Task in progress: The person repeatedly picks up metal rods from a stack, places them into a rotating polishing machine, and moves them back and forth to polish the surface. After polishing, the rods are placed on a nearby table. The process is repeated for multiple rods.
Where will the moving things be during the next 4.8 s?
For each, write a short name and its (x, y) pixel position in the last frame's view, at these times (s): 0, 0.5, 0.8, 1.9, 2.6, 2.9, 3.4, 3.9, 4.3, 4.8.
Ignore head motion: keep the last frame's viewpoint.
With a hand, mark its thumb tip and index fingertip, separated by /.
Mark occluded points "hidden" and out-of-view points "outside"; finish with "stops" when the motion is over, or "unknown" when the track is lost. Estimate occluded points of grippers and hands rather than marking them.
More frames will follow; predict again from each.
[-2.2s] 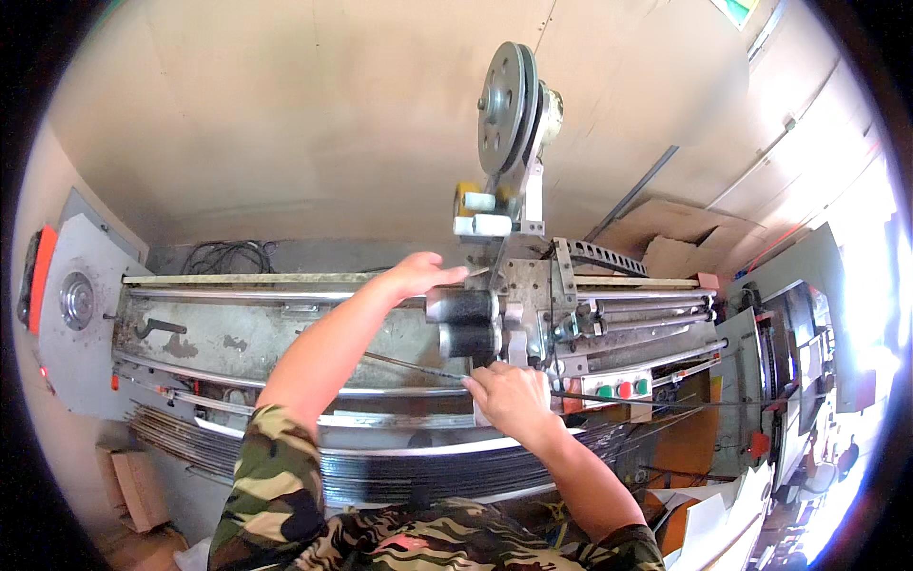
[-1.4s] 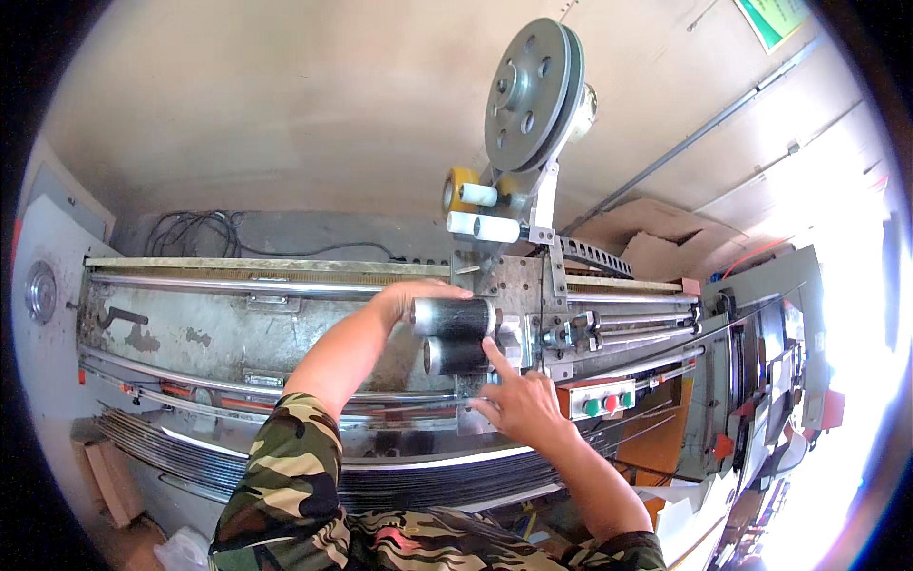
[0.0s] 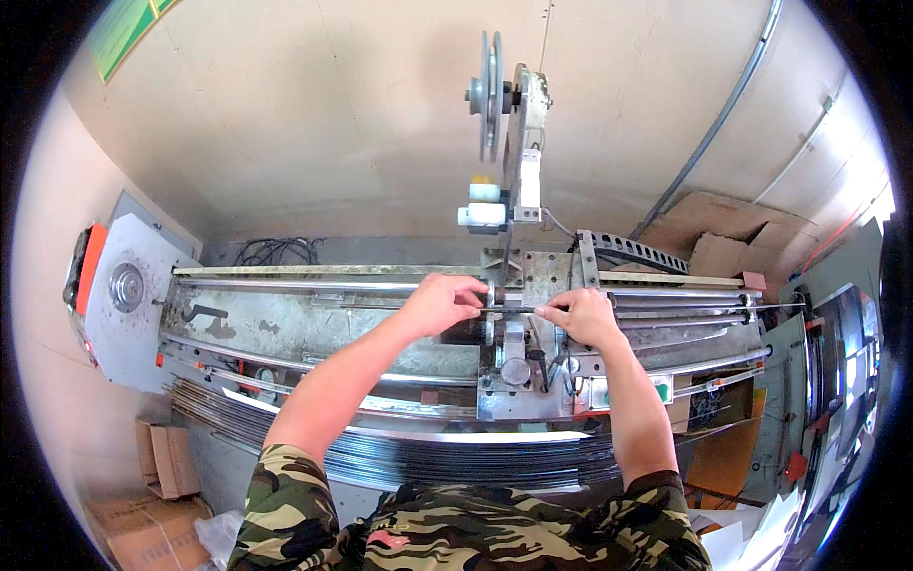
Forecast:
long thin dark metal rod: (545, 310) (555, 291) (566, 294) (533, 314) (641, 332) (591, 336) (366, 350) (368, 347) (369, 334) (377, 325)
left hand: (475, 313)/(484, 295) (472, 296)/(476, 288) (473, 296)/(478, 289) (459, 352)/(463, 305) (561, 351)/(572, 329) (475, 365)/(489, 337) (251, 356)/(249, 332) (251, 362)/(246, 333) (220, 354)/(205, 316) (212, 322)/(216, 316)
right hand: (541, 311)/(549, 311) (546, 304)/(565, 271) (629, 384)/(659, 364) (544, 320)/(554, 313) (649, 419)/(660, 394) (623, 460)/(628, 440) (416, 529)/(404, 502) (479, 390)/(505, 336) (483, 388)/(506, 334) (479, 384)/(502, 327)

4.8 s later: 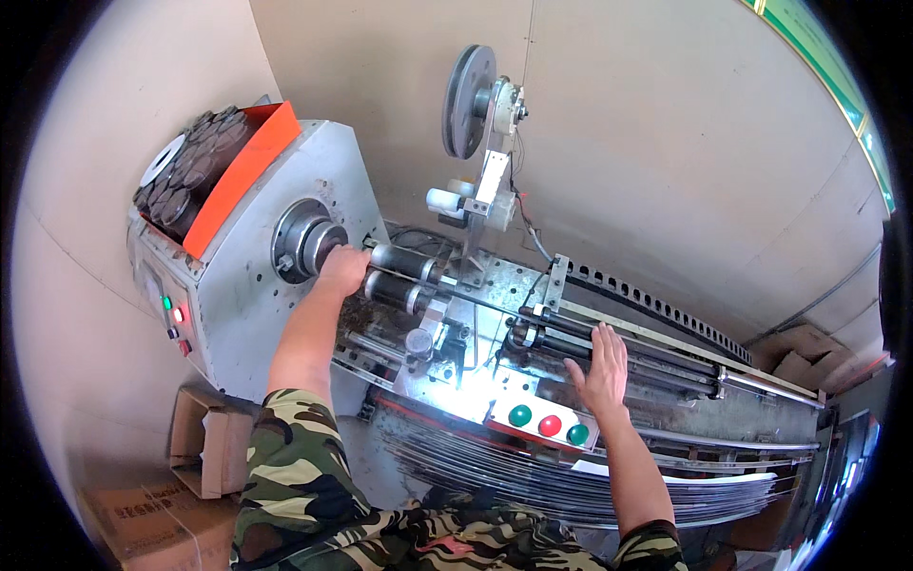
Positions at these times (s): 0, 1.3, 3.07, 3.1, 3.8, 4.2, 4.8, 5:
long thin dark metal rod: (499, 310) (489, 302) (484, 291) (485, 291) (486, 292) (487, 292) (480, 287) (473, 286)
left hand: (361, 266)/(363, 262) (358, 260)/(362, 259) (380, 262)/(384, 258) stops
right hand: (571, 363)/(598, 328) (571, 356)/(598, 327) (531, 324)/(561, 306) stops

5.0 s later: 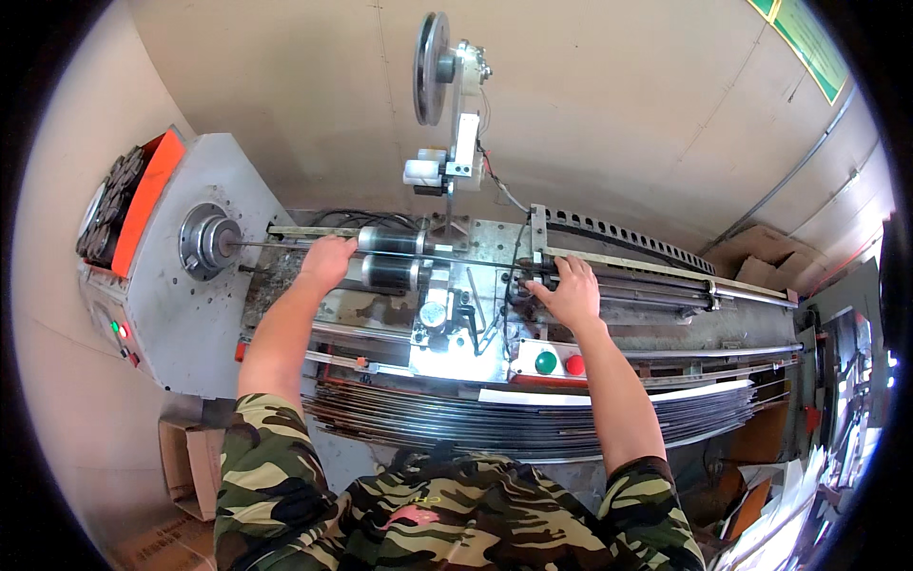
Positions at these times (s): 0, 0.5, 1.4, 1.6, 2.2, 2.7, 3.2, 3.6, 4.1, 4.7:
long thin dark metal rod: (459, 260) (448, 263) (436, 261) (428, 260) (425, 262) (427, 260) (434, 262) (432, 258) (402, 260) (408, 261)
left hand: (343, 255)/(348, 251) (348, 259)/(353, 254) (345, 258)/(352, 251) (332, 257)/(341, 248) (295, 257)/(310, 245) (315, 255)/(329, 245) (342, 258)/(351, 251) (350, 256)/(356, 252) (318, 256)/(332, 245) (283, 252)/(294, 245)
right hand: (532, 284)/(560, 259) (537, 289)/(564, 263) (545, 290)/(571, 265) (546, 290)/(572, 265) (549, 293)/(575, 267) (543, 288)/(570, 264) (534, 288)/(561, 262) (539, 286)/(566, 259) (500, 267)/(523, 246) (461, 262)/(476, 248)

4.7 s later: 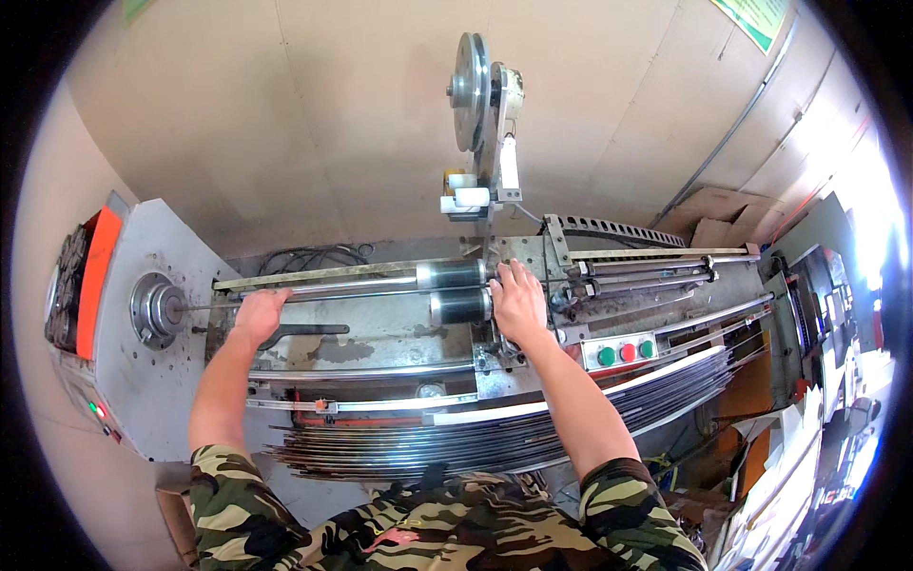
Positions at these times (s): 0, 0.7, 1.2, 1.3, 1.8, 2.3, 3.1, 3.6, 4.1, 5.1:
long thin dark metal rod: (421, 291) (418, 290) (413, 295) (411, 294) (392, 310) (380, 310) (423, 289) (444, 286) (450, 283) (437, 286)
left hand: (277, 305)/(287, 294) (353, 301)/(362, 288) (391, 300)/(398, 289) (392, 301)/(398, 291) (418, 306)/(421, 300) (447, 306)/(445, 303) (450, 293)/(451, 288) (457, 288)/(458, 284) stops
right hand: (493, 285)/(503, 267) (494, 286)/(501, 266) (495, 289)/(501, 266) (494, 289)/(500, 267) (513, 296)/(516, 274) (538, 295)/(542, 273) (542, 283)/(546, 263) (553, 280)/(555, 258) stops

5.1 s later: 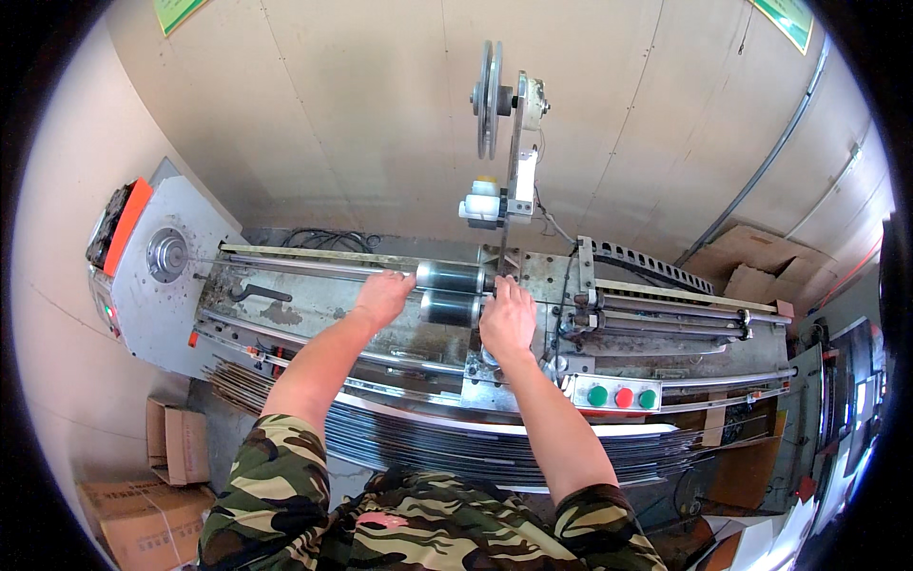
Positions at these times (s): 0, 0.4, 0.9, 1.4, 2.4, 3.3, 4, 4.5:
long thin dark metal rod: (378, 281) (365, 284) (345, 280) (345, 282) (351, 284) (349, 282) (333, 277) (309, 273)
left hand: (399, 291)/(405, 285) (397, 292)/(403, 286) (390, 292)/(398, 283) (400, 294)/(407, 285) (422, 298)/(428, 291) (432, 299)/(440, 291) (376, 292)/(384, 286) (279, 272)/(291, 267)
right hand: (491, 300)/(500, 279) (487, 301)/(495, 280) (477, 300)/(486, 280) (489, 300)/(497, 280) (514, 304)/(521, 284) (521, 304)/(523, 278) (467, 304)/(468, 284) (391, 301)/(397, 281)

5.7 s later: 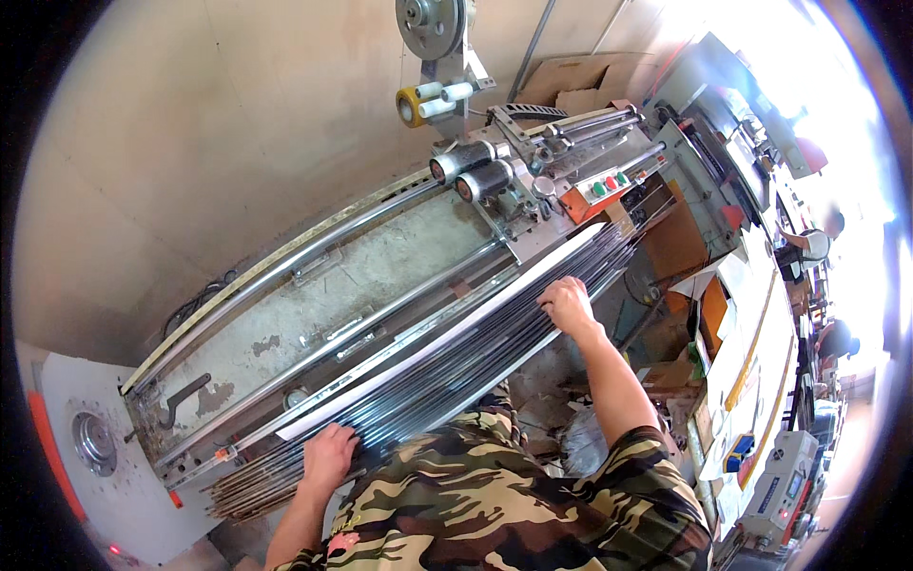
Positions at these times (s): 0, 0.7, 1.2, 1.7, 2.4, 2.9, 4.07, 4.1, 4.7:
long thin dark metal rod: hidden (505, 354) (593, 223) (561, 167) (570, 178) (562, 148) (553, 134) stops
left hand: (355, 442)/(350, 434) (456, 405)/(450, 401) (444, 190)/(426, 196) (472, 147)/(475, 156) (524, 178)/(513, 167) (511, 154)/(505, 162) (502, 160)/(499, 157) stops
right hand: (544, 305)/(542, 299) (541, 338)/(538, 325) (558, 253)/(557, 250) (527, 197)/(535, 196) (550, 203)/(554, 200) (565, 147)/(569, 155) (545, 139)/(540, 139) (546, 138)/(540, 135) (617, 146)/(622, 133)

